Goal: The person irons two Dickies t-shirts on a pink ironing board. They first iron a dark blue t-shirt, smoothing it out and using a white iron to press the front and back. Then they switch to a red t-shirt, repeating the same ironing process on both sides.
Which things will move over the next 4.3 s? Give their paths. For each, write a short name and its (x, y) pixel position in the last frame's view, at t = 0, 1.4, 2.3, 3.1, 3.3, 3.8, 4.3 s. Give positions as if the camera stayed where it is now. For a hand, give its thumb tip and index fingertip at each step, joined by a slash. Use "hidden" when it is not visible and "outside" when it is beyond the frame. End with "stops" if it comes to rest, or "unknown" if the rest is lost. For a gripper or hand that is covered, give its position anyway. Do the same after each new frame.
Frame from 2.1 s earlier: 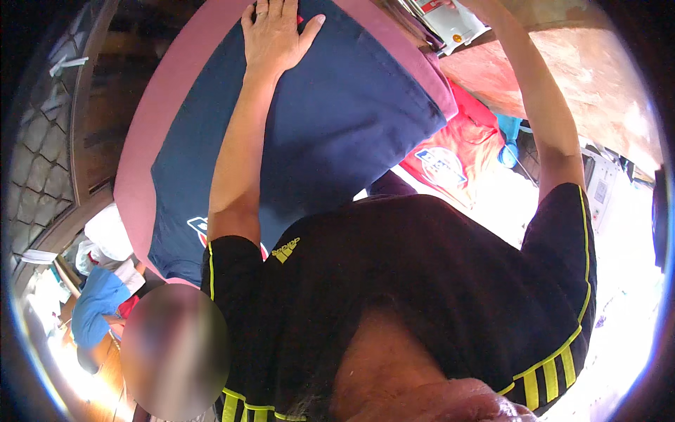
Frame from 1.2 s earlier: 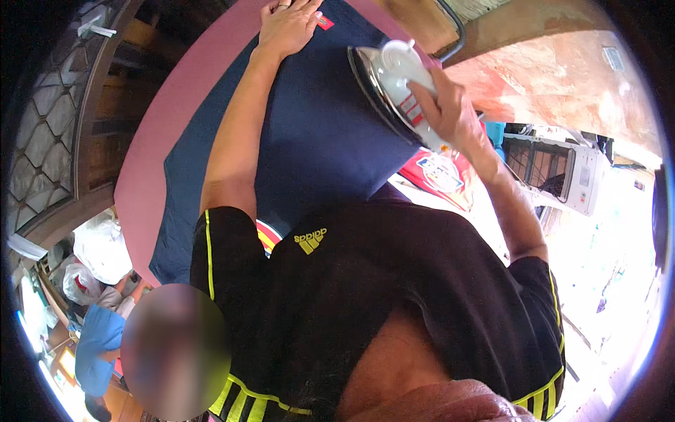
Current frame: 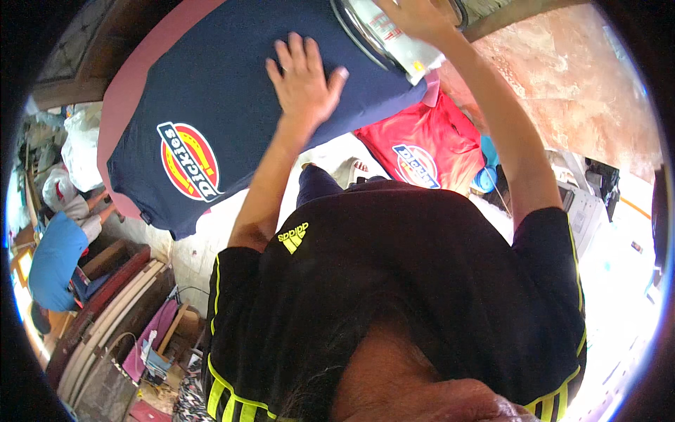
white clothes iron: (388, 34) outside (198, 47) (206, 105) (230, 96) outside outside
left hand: (343, 70)/(310, 40) (167, 66)/(157, 56) (159, 70)/(156, 66) (165, 91)/(155, 82) (169, 88)/(156, 81) stops
right hand: outside outside (170, 49)/(192, 27) (199, 104)/(214, 83) (232, 95)/(250, 72) outside outside

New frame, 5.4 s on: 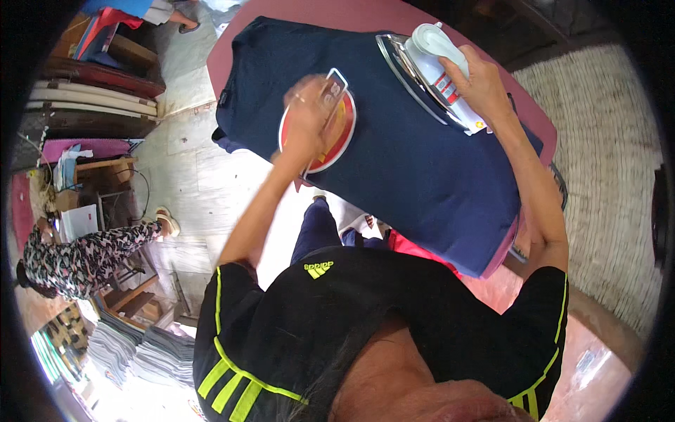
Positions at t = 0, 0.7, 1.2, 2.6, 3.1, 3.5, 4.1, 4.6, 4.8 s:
white clothes iron: (432, 79) (362, 39) (286, 28) (279, 27) (403, 57) (406, 41) (315, 44) (265, 44) (306, 21)
left hand: (345, 116)/(342, 95) (269, 17)/(262, 20) (245, 46)/(239, 50) (239, 47)/(238, 48) (243, 37)/(233, 44) (250, 32)/(240, 36) (250, 33)/(243, 35) (207, 41)/(212, 43) (344, 77)/(340, 72)
right hand: (440, 62)/(451, 57) (371, 30)/(382, 21) (277, 17)/(294, 7) (265, 12)/outside (406, 43)/(414, 31) (408, 20)/(416, 17) (326, 32)/(326, 22) (255, 29)/(271, 15) outside

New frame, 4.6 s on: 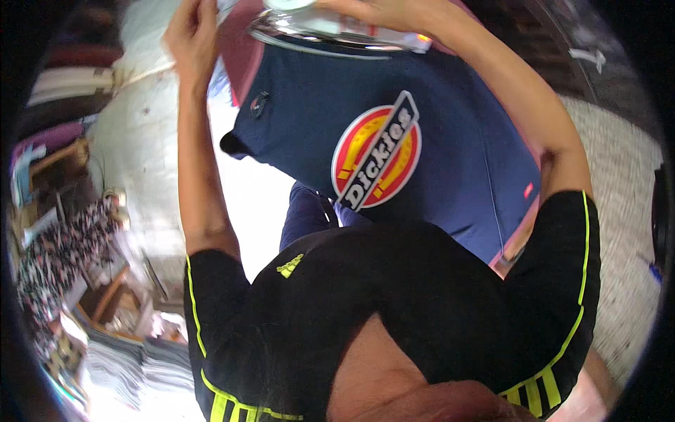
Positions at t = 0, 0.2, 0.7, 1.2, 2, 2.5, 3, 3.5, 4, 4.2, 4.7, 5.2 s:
white clothes iron: (335, 27) (410, 22) (531, 171) (484, 146) (502, 134) (401, 36) (375, 20) (354, 11) (393, 18) (363, 5) (508, 116) (540, 241)
left hand: outside (431, 114)/(424, 102) (469, 299)/(484, 290) (392, 62)/(387, 28) (314, 3)/outside outside (282, 4)/outside (272, 7)/(260, 3) (270, 8)/(259, 6) (274, 7)/(263, 5) (259, 8)/(247, 4) (434, 269)/(463, 262)
right hand: (333, 3)/outside outside (541, 125)/(541, 119) (486, 126)/(495, 116) (513, 128)/(515, 127) (403, 17)/(419, 8) outside outside outside outside (502, 69)/(508, 74) (566, 225)/(567, 218)

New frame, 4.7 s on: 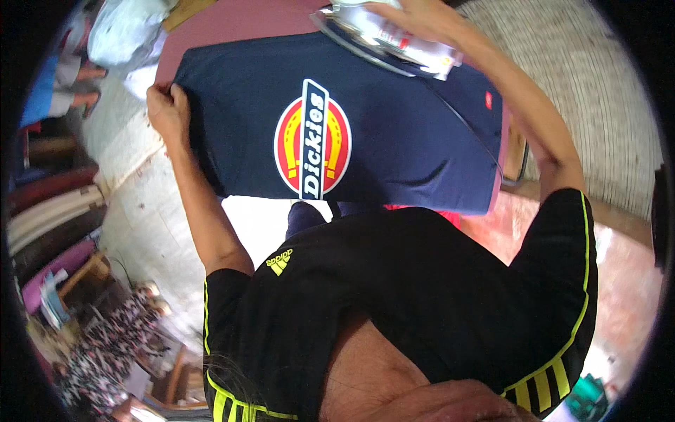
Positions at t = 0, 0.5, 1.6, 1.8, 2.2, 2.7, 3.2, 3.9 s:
white clothes iron: (388, 40) (519, 137) (423, 133) (500, 163) (525, 158) stops
dark blue sleeveless Dickies shirt: (353, 127) (353, 127) (353, 127) (353, 127) (353, 127) (353, 127) (369, 132) (346, 58)
left hand: (174, 83)/(165, 84) (443, 224)/(467, 204) (413, 229)/(416, 234) (382, 202)/(385, 207) (334, 186)/(340, 186) (351, 195)/(353, 191) (351, 226)/(350, 215) (279, 199)/(314, 162)
right hand: (369, 8)/(386, 9) (539, 108)/(540, 103) (439, 134)/(450, 128) (519, 152)/(515, 153) (537, 143)/(533, 147) (522, 120)/(538, 111) (494, 105)/(491, 93) unknown

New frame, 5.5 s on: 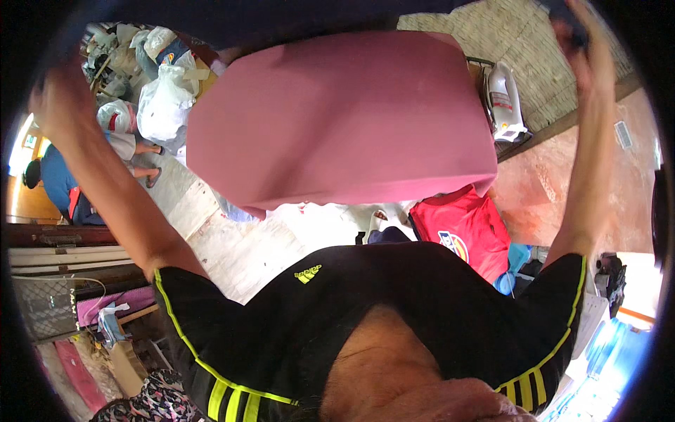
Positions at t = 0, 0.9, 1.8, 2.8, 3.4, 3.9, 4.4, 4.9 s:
dark blue sleeveless Dickies shirt: (285, 16) (372, 178) (365, 159) (366, 139) (360, 132) (361, 138) stops
right hand: (577, 10)/(567, 2) (457, 267)/(465, 256) (465, 145)/(468, 135) (412, 57)/(420, 56) (409, 52)/(411, 47) (411, 85)/(410, 70) (404, 59)/(403, 46) (405, 59)/(404, 46)

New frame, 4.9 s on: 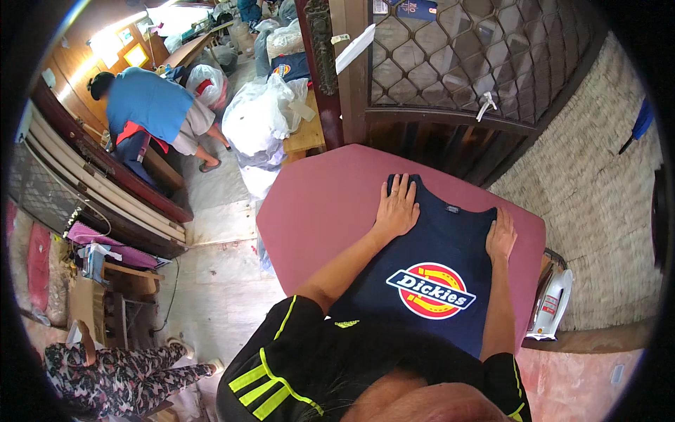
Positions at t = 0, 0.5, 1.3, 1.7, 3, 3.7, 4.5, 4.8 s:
white clothes iron: (550, 303) (550, 303) (550, 303) (550, 303) (498, 323) (508, 260) (508, 298) (481, 341)
left hand: (417, 204)/(412, 181) (379, 273)/(372, 243) (374, 279)/(373, 250) (474, 329)/(493, 304) (508, 219)/(500, 213) (493, 208)/(497, 200) (504, 215)/(499, 206) (504, 218)/(500, 210)
right hand: (495, 222)/(500, 208) (494, 220)/(499, 206) (494, 267)/(504, 251) (486, 327)/(503, 310) (506, 327)/(513, 327) (525, 248)/(532, 238) (521, 292)/(534, 280) (482, 354)/(493, 352)

